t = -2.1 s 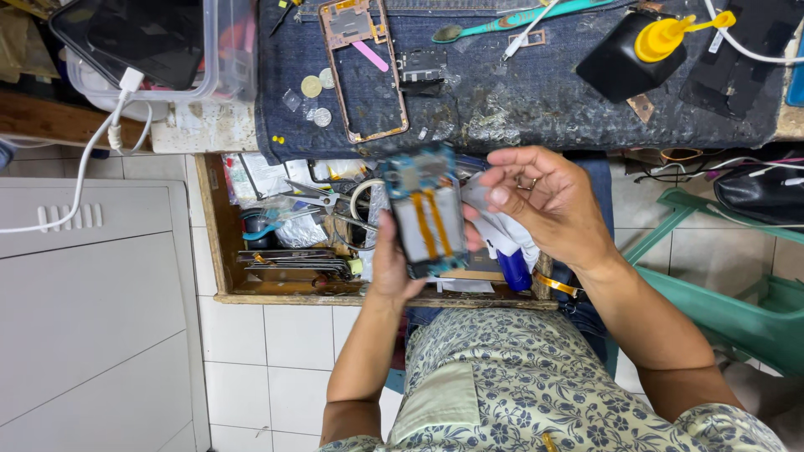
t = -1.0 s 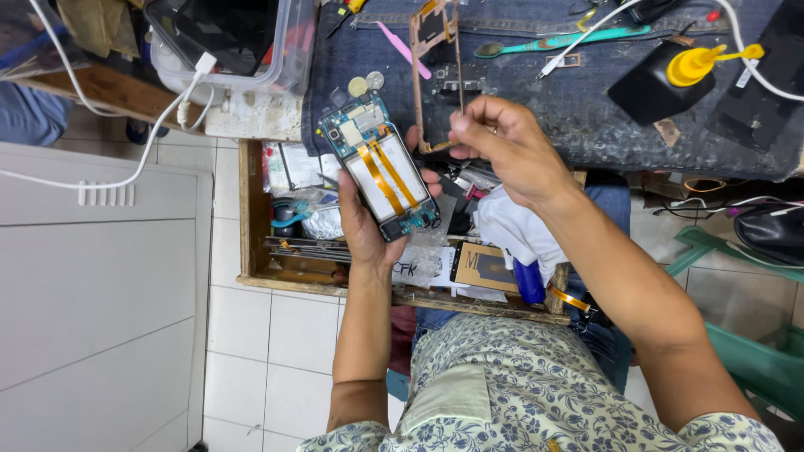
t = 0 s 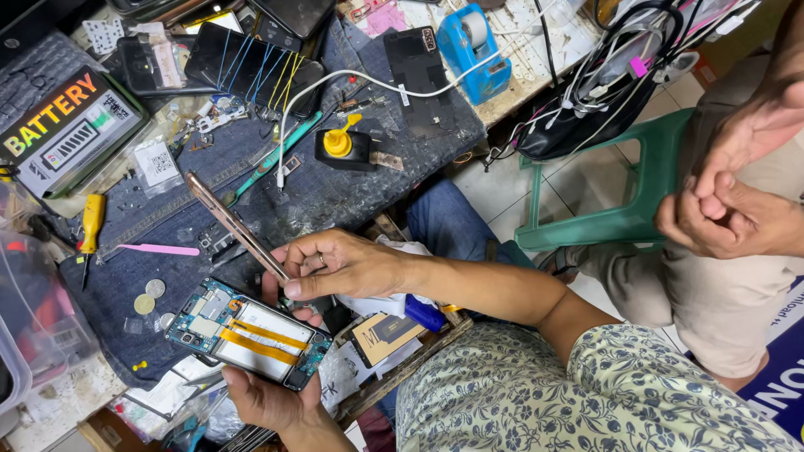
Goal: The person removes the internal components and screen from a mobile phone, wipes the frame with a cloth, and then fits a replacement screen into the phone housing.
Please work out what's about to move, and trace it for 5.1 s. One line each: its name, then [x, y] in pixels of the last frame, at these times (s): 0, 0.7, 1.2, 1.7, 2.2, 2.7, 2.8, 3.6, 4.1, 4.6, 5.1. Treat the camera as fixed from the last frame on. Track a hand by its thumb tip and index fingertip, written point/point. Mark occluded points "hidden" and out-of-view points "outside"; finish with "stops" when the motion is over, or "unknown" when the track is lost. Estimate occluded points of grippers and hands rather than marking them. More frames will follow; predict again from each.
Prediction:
opened smartphone body with screen: [249, 334] [226, 354] [213, 369] [210, 378] [206, 375] [223, 352] [232, 349] [216, 348] [220, 350] [223, 348] [224, 337]
rose-gold phone housing frame: [239, 230] [235, 335] [231, 344] [230, 351] [238, 348] [250, 333] [264, 325] [282, 259] [281, 283] [282, 284] [265, 298]
left hand: [223, 372]/[241, 294] [241, 364]/[211, 316] [226, 378]/[205, 329] [225, 388]/[205, 333] [236, 377]/[212, 330] [276, 357]/[223, 330] [286, 351]/[230, 325] [291, 383]/[217, 321] [205, 400]/[228, 312] [283, 366]/[225, 325] [213, 374]/[226, 305]
right hand: [292, 295]/[299, 291] [294, 378]/[276, 327] [302, 341]/[293, 311] [336, 258]/[357, 237] [332, 275]/[351, 251] [303, 365]/[259, 319] [298, 380]/[254, 330] [332, 298]/[295, 255] [314, 346]/[289, 272] [310, 335]/[283, 266] [296, 354]/[268, 291]

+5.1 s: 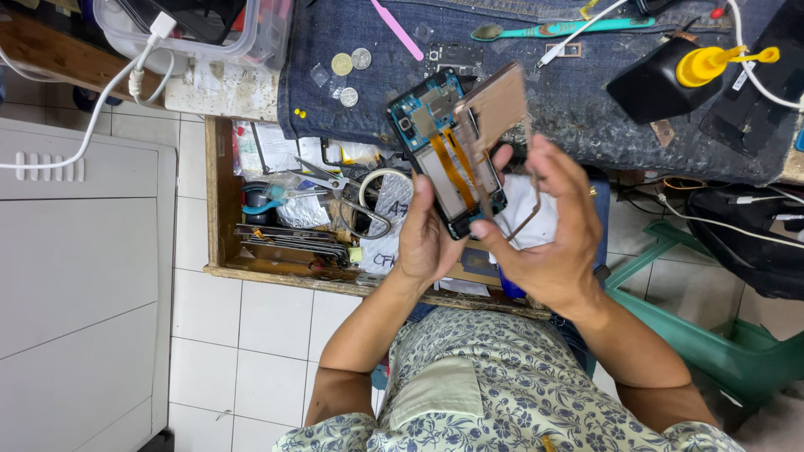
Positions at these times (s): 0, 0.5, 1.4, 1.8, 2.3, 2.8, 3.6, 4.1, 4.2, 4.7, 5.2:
opened smartphone body with screen: [446, 153] [470, 159] [459, 160] [480, 180] [495, 213] [499, 203] [505, 196] [495, 184] [493, 192] [487, 210] [479, 211]
rose-gold phone housing frame: [499, 153] [474, 154] [464, 153] [493, 163] [501, 201] [504, 194] [508, 191] [495, 181] [494, 190] [488, 208] [480, 208]
left hand: [419, 174]/[464, 127] [438, 178]/[465, 139] [469, 192]/[464, 153] [502, 216]/[466, 171] [469, 218]/[466, 185] [475, 204]/[472, 180] [498, 199]/[497, 178] [450, 187]/[437, 179] [457, 197]/[444, 173] [477, 216]/[471, 200] [467, 215]/[459, 204]
right hand: [479, 222]/[538, 151] [456, 222]/[501, 151] [453, 242]/[487, 145] [487, 179]/[497, 143] [527, 191]/[513, 181] [524, 186]/[525, 162] [522, 200]/[525, 181] [513, 208]/[528, 184] [517, 211]/[531, 189] [510, 226]/[519, 201] [515, 227]/[528, 204]

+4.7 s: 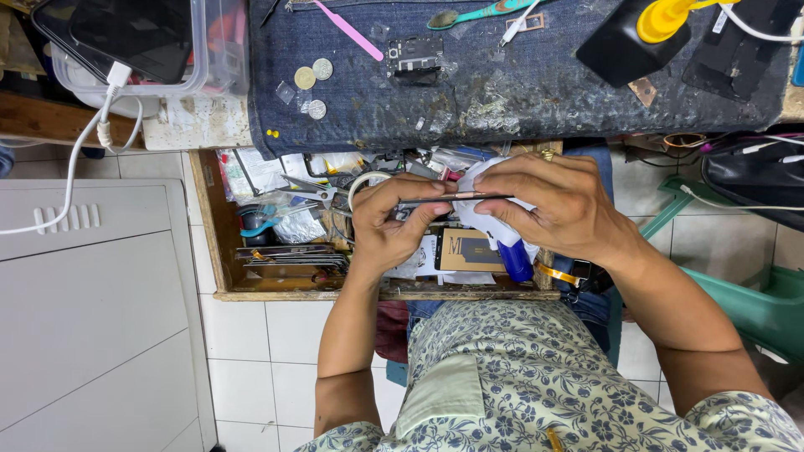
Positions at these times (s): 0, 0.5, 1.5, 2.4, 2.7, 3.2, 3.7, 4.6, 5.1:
opened smartphone body with screen: [455, 198] [447, 200] [469, 206] [467, 206] [461, 215] [460, 215] [454, 203] [452, 216] [441, 215]
rose-gold phone housing frame: [455, 196] [447, 197] [469, 203] [467, 203] [461, 213] [460, 213] [454, 199] [452, 214] [441, 213]
left hand: [447, 205]/[439, 191] [437, 206]/[427, 196] [461, 219]/[475, 187] [455, 209]/[450, 192] [457, 222]/[454, 203] [449, 222]/[448, 204] [433, 210]/[409, 176] [464, 222]/[457, 206] [431, 218]/[423, 207]
right hand: [479, 210]/[483, 184] [484, 211]/[491, 186] [483, 213]/[494, 196] [484, 216]/[495, 185] [482, 223]/[493, 194] [481, 227]/[494, 194] [470, 218]/[491, 192] [478, 221]/[487, 212] [482, 228]/[493, 211]

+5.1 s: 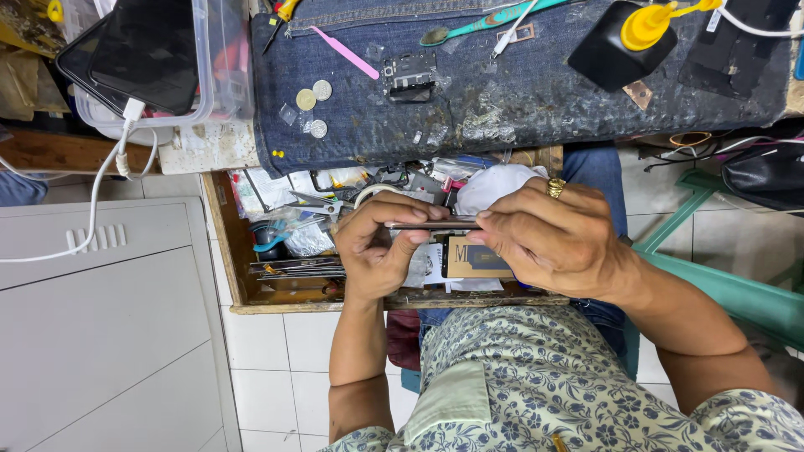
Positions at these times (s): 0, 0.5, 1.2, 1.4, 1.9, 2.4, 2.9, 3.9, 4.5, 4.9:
opened smartphone body with screen: [437, 226] [439, 238] [437, 239] [450, 233] [469, 235] [467, 230] [430, 234] [414, 214] [414, 257] [422, 268]
rose-gold phone housing frame: [437, 223] [439, 234] [439, 234] [452, 229] [469, 231] [467, 226] [432, 231] [424, 211] [424, 255] [432, 266]
left hand: [428, 229]/[420, 219] [453, 245]/[446, 232] [436, 244]/[422, 230] [447, 245]/[434, 223] [443, 241]/[444, 225] [446, 228]/[436, 212] [400, 221]/[433, 209] [421, 211]/[394, 181] [434, 257]/[399, 226] [449, 278]/[411, 234]
right hand: [478, 237]/[487, 221] [473, 244]/[483, 232] [481, 246]/[491, 235] [480, 245]/[489, 233] [485, 258]/[497, 227] [486, 246]/[504, 221] [471, 264]/[475, 206] [469, 280]/[451, 243] [460, 317]/[451, 289] [459, 313]/[461, 302]

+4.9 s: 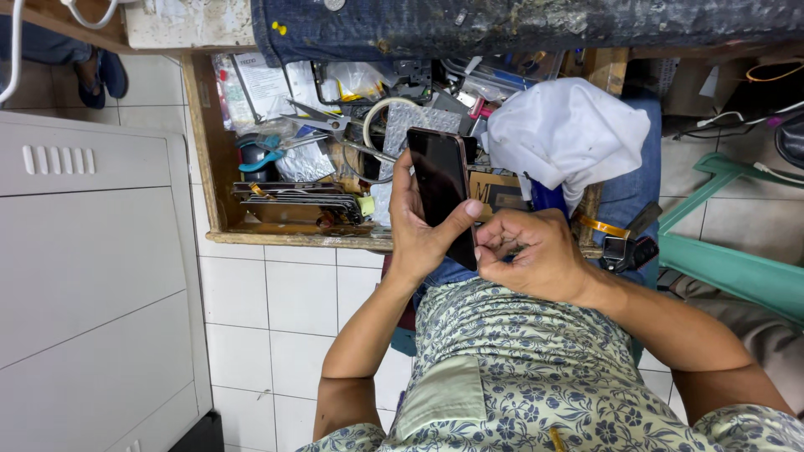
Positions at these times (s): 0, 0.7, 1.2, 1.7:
opened smartphone body with screen: [442, 195] [484, 204] [490, 205] [488, 212]
rose-gold phone housing frame: [455, 192] [492, 199] [498, 197] [493, 212]
left hand: [479, 204]/[434, 147] [515, 252]/[471, 149] [506, 238]/[474, 150] [474, 251]/[470, 123]
right hand: [480, 255]/[484, 242] [526, 201]/[522, 162] [544, 217]/[529, 186] [551, 206]/[529, 182]

